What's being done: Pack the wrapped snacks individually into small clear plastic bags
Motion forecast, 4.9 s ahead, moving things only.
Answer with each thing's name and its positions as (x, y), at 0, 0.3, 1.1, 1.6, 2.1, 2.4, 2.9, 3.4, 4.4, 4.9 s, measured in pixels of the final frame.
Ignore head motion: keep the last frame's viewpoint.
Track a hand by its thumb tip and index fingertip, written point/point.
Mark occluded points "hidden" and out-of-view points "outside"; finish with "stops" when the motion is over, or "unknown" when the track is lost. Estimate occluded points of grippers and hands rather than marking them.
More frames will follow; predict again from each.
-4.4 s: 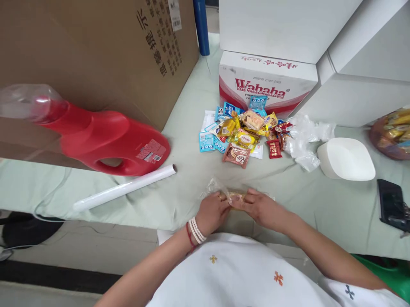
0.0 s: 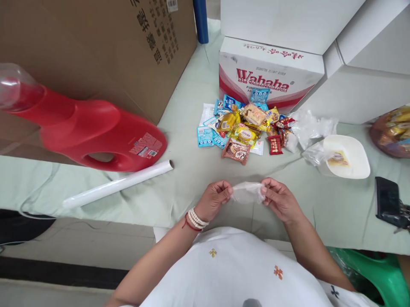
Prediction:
clear plastic wrap piece: (247, 193) (249, 192) (241, 185) (234, 184) (237, 190) (244, 188) (238, 192) (247, 181) (262, 192) (234, 199)
left hand: (235, 188)/(228, 194) (236, 189)/(232, 196) (220, 181)/(218, 181) (188, 174)/(194, 165) (239, 181)/(234, 187) (244, 188)/(240, 196) (204, 184)/(200, 186) (240, 177)/(230, 174) (243, 183)/(241, 175) (206, 198)/(203, 191)
right hand: (261, 189)/(260, 190) (270, 179)/(271, 181) (265, 188)/(261, 187) (262, 196)/(261, 199) (256, 211)/(253, 214) (258, 190)/(255, 185) (261, 191)/(260, 194) (247, 210)/(239, 209) (287, 199)/(283, 201) (259, 193)/(257, 198)

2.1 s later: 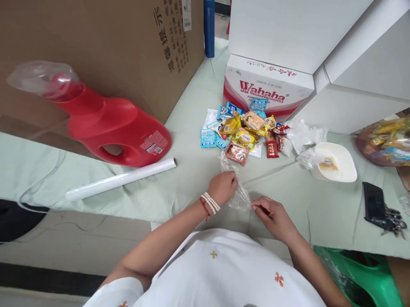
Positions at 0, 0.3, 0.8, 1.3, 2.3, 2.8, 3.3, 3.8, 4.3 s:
clear plastic wrap piece: (237, 188) (243, 185) (238, 189) (246, 179) (259, 191) (233, 197) (246, 199) (252, 196) (243, 197)
left hand: (239, 179)/(234, 184) (244, 184)/(239, 192) (207, 179)/(202, 182) (240, 174)/(231, 172) (242, 181)/(240, 174) (207, 195)/(204, 188) (215, 185)/(220, 175) (234, 192)/(246, 180) (231, 192)/(233, 178)
right hand: (254, 206)/(251, 210) (256, 187)/(253, 184) (259, 187)/(258, 191) (246, 205)/(238, 204) (283, 196)/(280, 198) (257, 191)/(255, 197) (273, 194)/(270, 197) (279, 196)/(275, 197) (259, 191)/(254, 181)

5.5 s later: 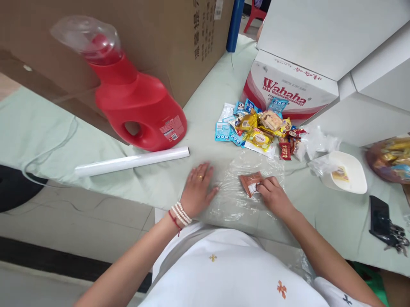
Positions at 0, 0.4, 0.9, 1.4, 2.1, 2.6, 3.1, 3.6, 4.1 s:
clear plastic wrap piece: (245, 192) (245, 192) (245, 192) (248, 188) (246, 173) (245, 178) (244, 182) (260, 181) (260, 183)
left hand: (217, 187)/(215, 168) (230, 188)/(238, 177) (211, 189)/(220, 172) (215, 196)/(221, 198) (252, 193)/(263, 187) (251, 189)/(256, 190) (229, 157)/(225, 154) (261, 183)/(262, 187) (258, 185)/(253, 177)
right hand: (259, 189)/(256, 193) (262, 185)/(256, 188) (261, 193)/(252, 194) (276, 213)/(269, 212) (261, 161)/(261, 151) (266, 190)/(254, 183) (263, 194)/(250, 189) (265, 195)/(254, 193) (273, 186)/(266, 186)

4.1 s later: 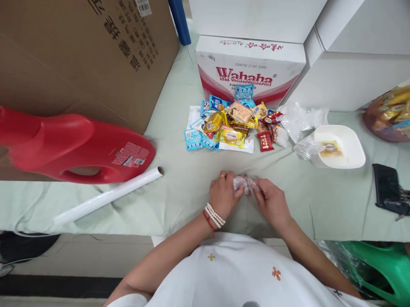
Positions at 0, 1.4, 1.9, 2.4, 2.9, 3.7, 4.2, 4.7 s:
brown snack packet: (241, 184) (331, 140) stops
clear plastic wrap piece: (243, 184) (333, 140) stops
clear plastic wrap piece: (307, 148) (307, 148) (283, 152) (235, 193) (215, 195) (212, 192) (221, 205) (213, 201)
left hand: (242, 186)/(236, 178) (217, 206)/(218, 201) (224, 201)/(226, 203) (222, 195)/(221, 197) (224, 213)/(224, 216) (216, 190)/(219, 195) (219, 196)/(220, 200) (218, 199)/(221, 198)
right hand: (254, 186)/(249, 186) (347, 132)/(350, 125) (290, 163)/(289, 161) (254, 185)/(257, 185) (233, 197)/(232, 194) (237, 201)/(237, 204) (241, 196)/(241, 192) (230, 193)/(232, 196)

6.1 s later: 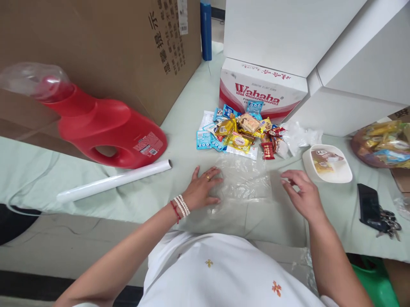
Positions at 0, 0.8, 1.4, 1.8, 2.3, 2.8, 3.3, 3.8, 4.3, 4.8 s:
yellow snack packet: (240, 142) (247, 137) (230, 185) (228, 186) (230, 183) (230, 183) (230, 183) (226, 182) (225, 180) (232, 180)
clear plastic wrap piece: (245, 181) (234, 196) (234, 196) (234, 196) (232, 186) (233, 178) (235, 175) (227, 179) (228, 180) (232, 179)
left hand: (218, 200)/(223, 182) (211, 216)/(222, 181) (212, 206)/(217, 179) (205, 207)/(214, 180) (193, 211)/(209, 195) (206, 173)/(205, 178) (214, 168)/(211, 156) (201, 174)/(211, 168) (208, 176)/(205, 174) (224, 178)/(227, 179)
right hand: (280, 182)/(276, 178) (249, 145)/(253, 140) (239, 194)/(232, 186) (239, 194)/(232, 188) (255, 209)/(249, 208) (256, 176)/(255, 179) (238, 157)/(236, 156) (231, 194)/(216, 190) (228, 193)/(216, 186) (246, 181)/(247, 171)

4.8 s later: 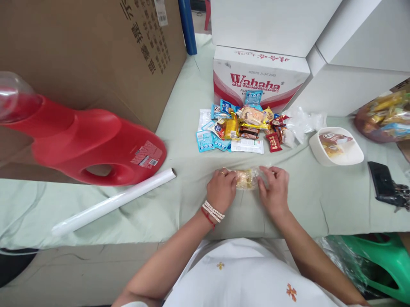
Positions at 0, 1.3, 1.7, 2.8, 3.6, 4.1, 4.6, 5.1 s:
yellow snack packet: (243, 179) (355, 149) (339, 153) (348, 150) stops
clear plastic wrap piece: (247, 179) (356, 149) (340, 153) (348, 150) stops
clear plastic wrap piece: (300, 125) (300, 125) (300, 125) (288, 163) (258, 191) (248, 185) (251, 181) (234, 181)
left hand: (235, 178)/(237, 179) (208, 212)/(208, 207) (211, 210)/(214, 206) (203, 219)/(205, 220) (242, 201)/(242, 189) (233, 188)/(233, 191) (228, 186)/(225, 184) (224, 188)/(223, 182)
right hand: (259, 178)/(258, 167) (363, 152)/(373, 149) (342, 147)/(345, 147) (292, 165)/(288, 164) (255, 182)/(257, 180) (252, 187)/(253, 184) (307, 170)/(307, 171) (244, 184)/(241, 185)

